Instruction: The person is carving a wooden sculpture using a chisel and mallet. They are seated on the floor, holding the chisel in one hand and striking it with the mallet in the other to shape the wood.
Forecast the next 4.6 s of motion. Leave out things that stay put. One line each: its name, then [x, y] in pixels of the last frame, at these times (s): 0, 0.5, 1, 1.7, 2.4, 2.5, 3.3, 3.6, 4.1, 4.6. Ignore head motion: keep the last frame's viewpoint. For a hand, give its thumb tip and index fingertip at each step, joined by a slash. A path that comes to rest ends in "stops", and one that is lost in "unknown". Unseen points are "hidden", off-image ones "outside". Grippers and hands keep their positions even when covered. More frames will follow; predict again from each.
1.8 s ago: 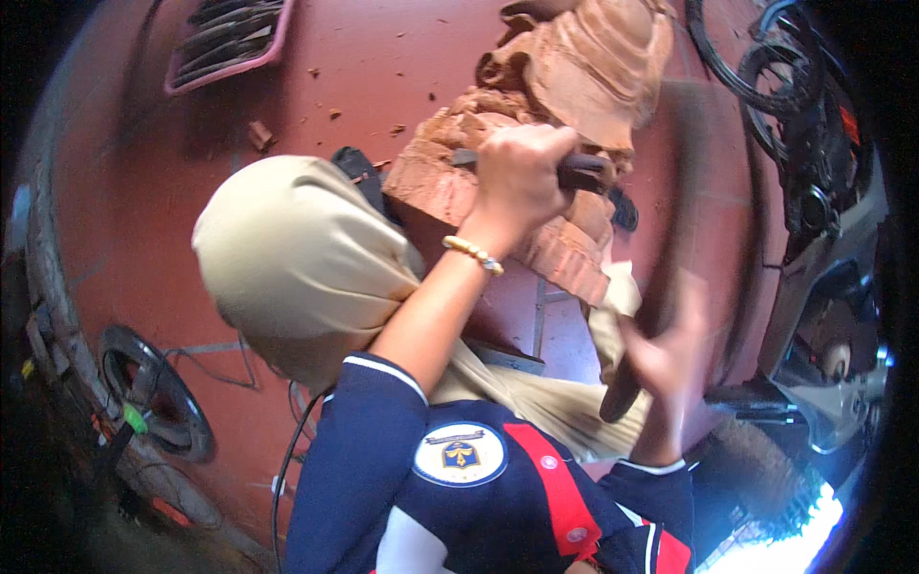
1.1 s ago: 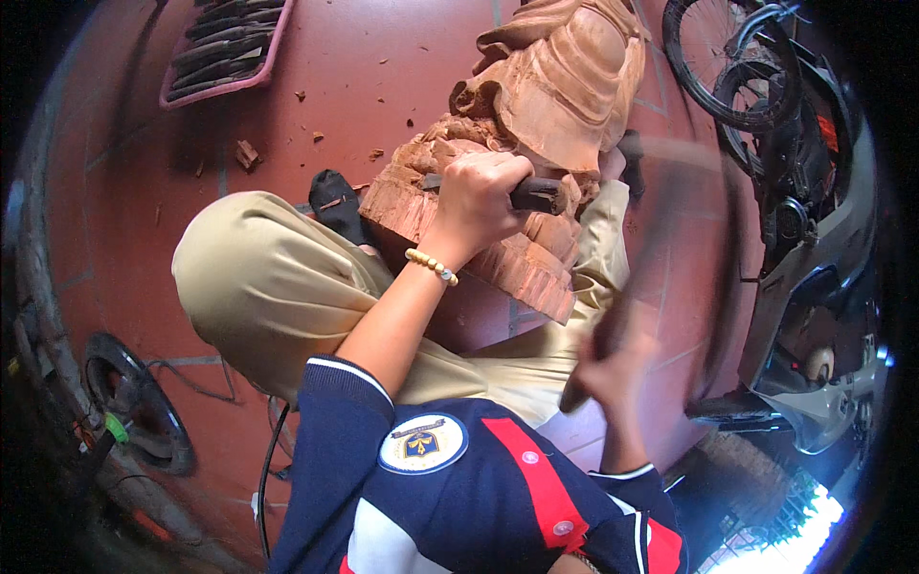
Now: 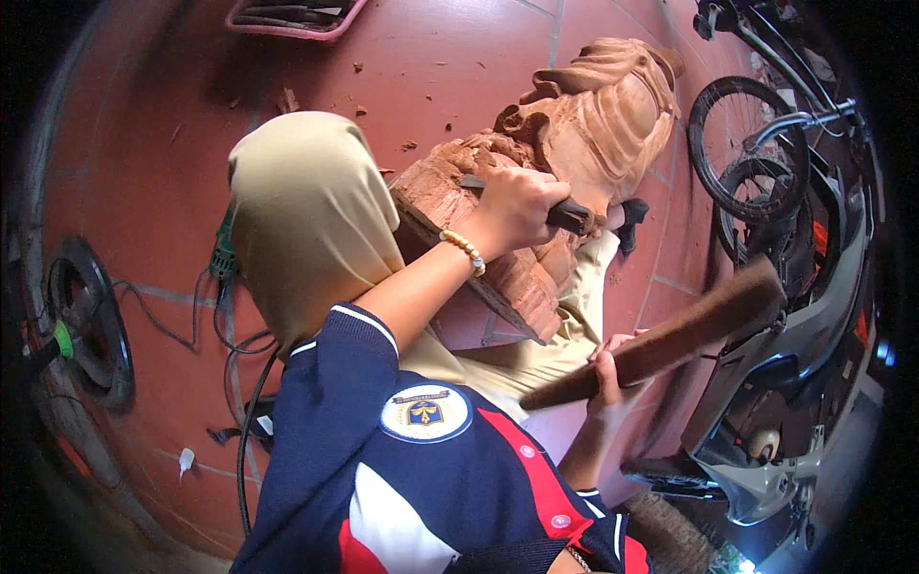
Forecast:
dark-handled wood chisel: [528, 201] [531, 202] [539, 159] [513, 222] [530, 203] [522, 195] [524, 197] [518, 193] stops
long wooden club mallet: [663, 344] [583, 310] [615, 339] [571, 350] [619, 356] [569, 305] [627, 334] [635, 323] [570, 295] [599, 323]
left hand: [555, 214]/[552, 203] [555, 214]/[555, 203] [555, 171]/[557, 160] [529, 240]/[545, 226] [558, 215]/[558, 201] [542, 215]/[547, 202] [542, 207]/[542, 197] stops
right hand: [581, 353]/[609, 326] [548, 349]/[573, 318] [554, 369]/[584, 346] [527, 383]/[548, 362] [551, 372]/[580, 348] [531, 341]/[557, 303] [573, 342]/[601, 308] [580, 337]/[600, 306] [546, 332]/[574, 292] [565, 351]/[590, 323]

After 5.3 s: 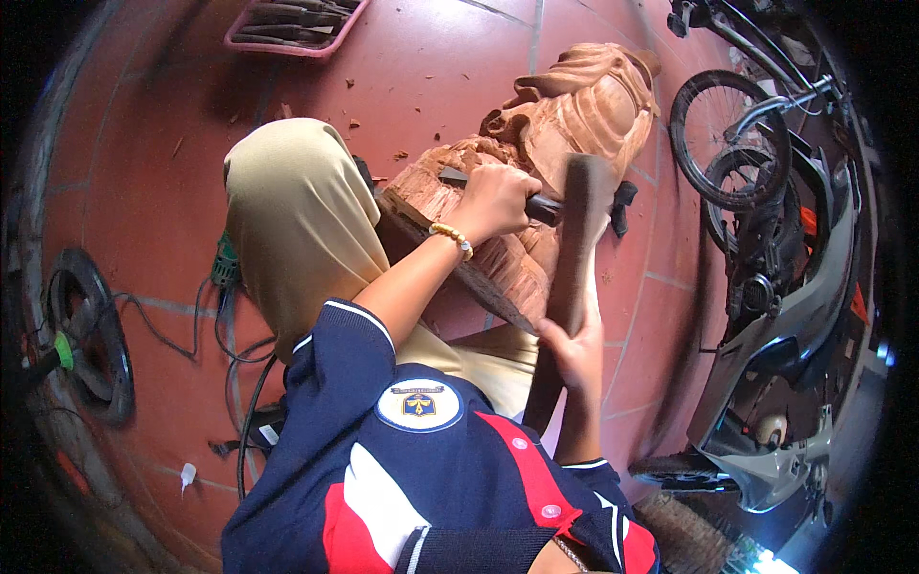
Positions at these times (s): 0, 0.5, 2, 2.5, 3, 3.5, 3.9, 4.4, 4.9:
dark-handled wood chisel: [503, 194] [506, 198] [459, 122] [496, 162] [496, 197] [502, 195] [501, 196] [503, 189] [510, 191]
long wooden club mallet: [569, 290] [637, 316] [543, 363] [537, 368] [583, 353] [569, 300] [566, 308] [620, 311] [601, 319]
left hand: [520, 210]/[525, 201] [522, 209]/[529, 203] [489, 132]/[483, 118] [512, 171]/[515, 160] [518, 210]/[525, 199] [515, 207]/[525, 196] [518, 208]/[524, 198] stops
right hand: [540, 322]/[563, 286] [599, 317]/[608, 301] [528, 374]/[527, 366] [534, 370]/[526, 359] [566, 378]/[565, 344] [541, 321]/[563, 289] [531, 340]/[561, 301] [571, 328]/[589, 303] [570, 314]/[584, 293]

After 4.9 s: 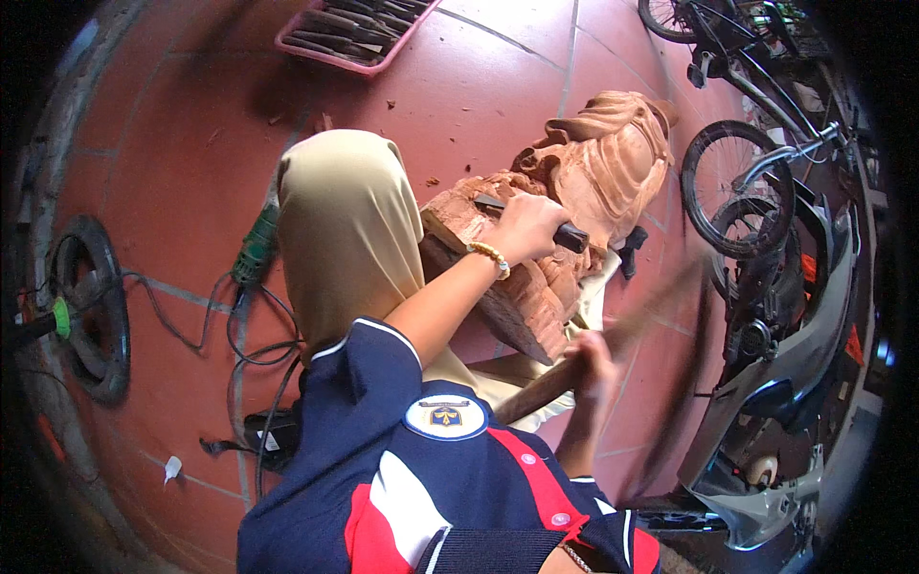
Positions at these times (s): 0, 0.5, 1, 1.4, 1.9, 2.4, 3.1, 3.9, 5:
dark-handled wood chisel: [533, 221] [524, 215] [528, 217] [530, 218] [528, 219] [512, 204] [528, 228] [511, 216] [518, 219]
long wooden club mallet: [610, 344] [568, 320] [575, 320] [584, 318] [637, 352] [632, 353] [581, 328] [560, 294] [561, 316]
left hand: [545, 234]/[551, 227] [543, 233]/[547, 225] [546, 231]/[546, 223] [543, 234]/[544, 228] [542, 231]/[544, 226] [529, 216]/[533, 208] [541, 246]/[546, 238] [528, 238]/[535, 218] [533, 236]/[539, 217]
right hand: [582, 339]/[595, 320] [556, 339]/[570, 315] [544, 350]/[571, 314] [556, 335]/[573, 315] [611, 339]/[618, 323] [615, 346]/[627, 326] [550, 359]/[558, 332] [522, 344]/[556, 326] [526, 353]/[568, 323]

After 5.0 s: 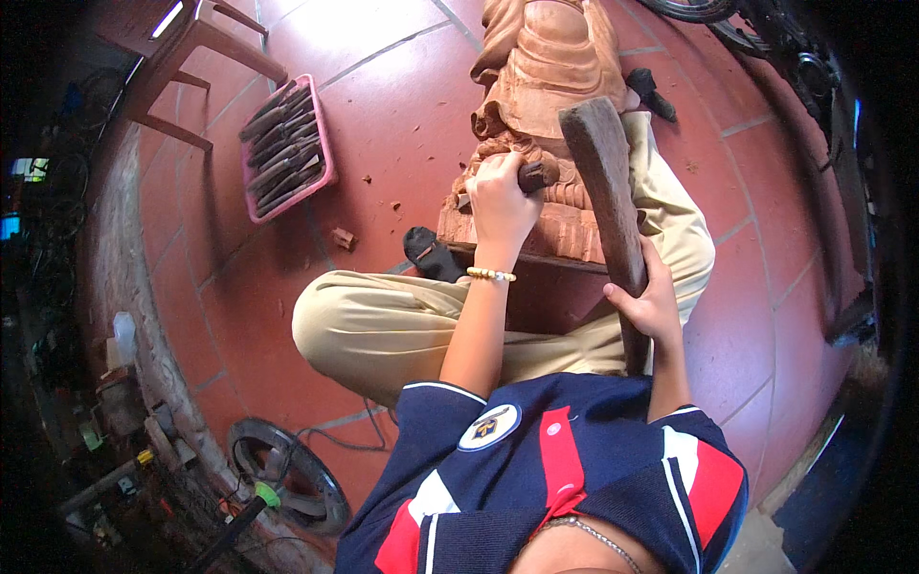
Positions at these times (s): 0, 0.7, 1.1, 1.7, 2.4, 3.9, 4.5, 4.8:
dark-handled wood chisel: [510, 184] [509, 183] [501, 182] [503, 184] [501, 180] [494, 184] [458, 172] [434, 185]
long wooden club mallet: [615, 230] [602, 233] [596, 235] [599, 235] [602, 233] [638, 217] [619, 255] [608, 258]
left hand: [535, 184]/[523, 167] [532, 179]/[522, 164] [525, 178]/[516, 162] [529, 177]/[518, 163] [524, 175]/[512, 162] [522, 176]/[506, 167] [476, 166]/[464, 159] [450, 178]/[442, 177]
right hand: [608, 288]/[628, 229] [601, 292]/[620, 233] [598, 296]/[616, 236] [599, 296]/[617, 235] [600, 295]/[618, 235] [613, 276]/[631, 223] [608, 291]/[625, 251] [601, 293]/[619, 249]

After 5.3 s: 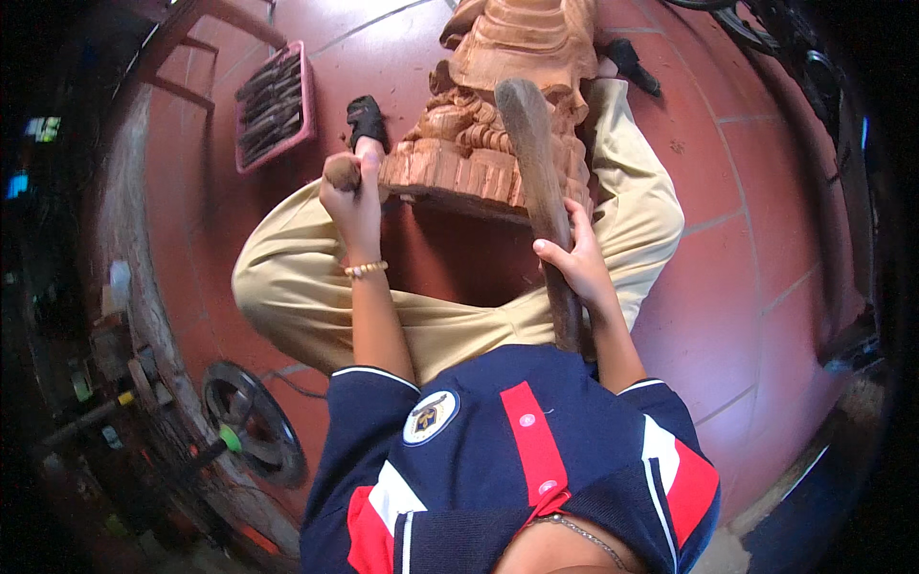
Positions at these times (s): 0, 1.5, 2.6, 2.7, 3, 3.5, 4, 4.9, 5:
dark-handled wood chisel: [343, 178] [480, 162] [488, 143] stops
long wooden club mallet: [547, 212] [567, 207] [600, 200] [602, 199] [596, 203] [652, 220] [653, 237] [597, 221] [631, 217]
left hand: [368, 156]/[363, 165] [503, 156]/[496, 146] [514, 139]/[507, 127] [513, 139]/[507, 127] [514, 137]/[511, 126] [518, 147]/[513, 129] [511, 145]/[507, 130] stops
right hand: [537, 244]/[556, 204] [548, 283]/[563, 258] [575, 300]/[600, 275] [575, 302]/[600, 276] [572, 307]/[596, 278] [585, 313]/[608, 291] [592, 325]/[609, 312] [570, 327]/[593, 295] [584, 321]/[604, 298]

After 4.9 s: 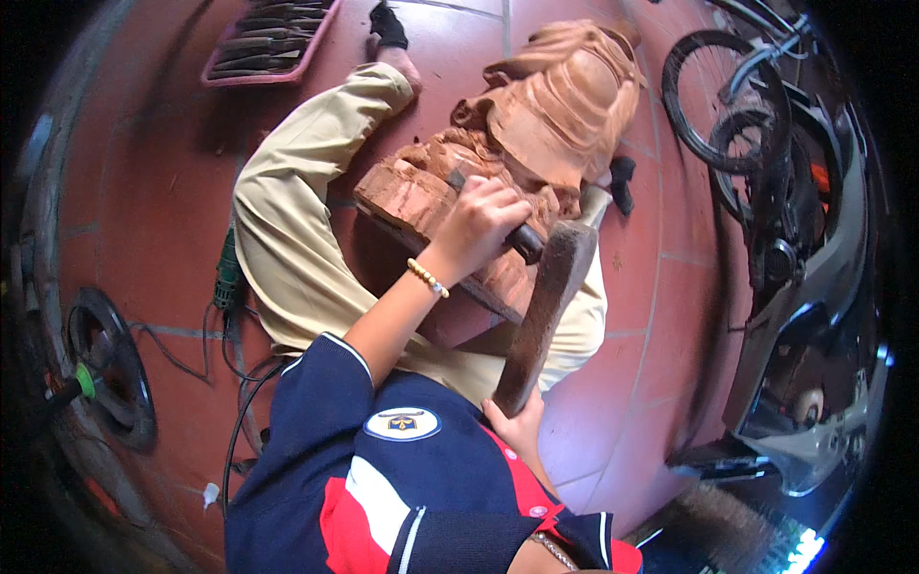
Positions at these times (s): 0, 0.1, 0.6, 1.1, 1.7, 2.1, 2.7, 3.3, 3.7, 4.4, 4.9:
dark-handled wood chisel: [495, 214] [498, 212] [500, 211] [500, 213] [498, 214] [493, 212] [386, 150] [387, 153] [483, 210] [488, 203] [488, 204]
long wooden club mallet: [544, 316] [576, 326] [623, 372] [663, 411] [631, 381] [574, 338] [548, 334] [544, 333] [566, 338] [578, 310] [538, 300]
left hand: [517, 223]/[522, 215] [519, 221]/[522, 215] [523, 224]/[523, 218] [519, 225]/[523, 217] [519, 227]/[520, 219] [509, 229]/[517, 214] [384, 132]/[375, 132] [383, 131]/[373, 136] [499, 219]/[503, 214] [501, 217]/[508, 208] [502, 220]/[511, 209]
right hand: [485, 399]/[512, 376] [500, 398]/[521, 382] [525, 396]/[543, 388] [555, 406]/[601, 381] [525, 406]/[557, 385] [508, 397]/[524, 388] [509, 381]/[514, 376] [507, 377]/[514, 371] [515, 386]/[523, 378] [494, 389]/[517, 364] [488, 384]/[511, 361]

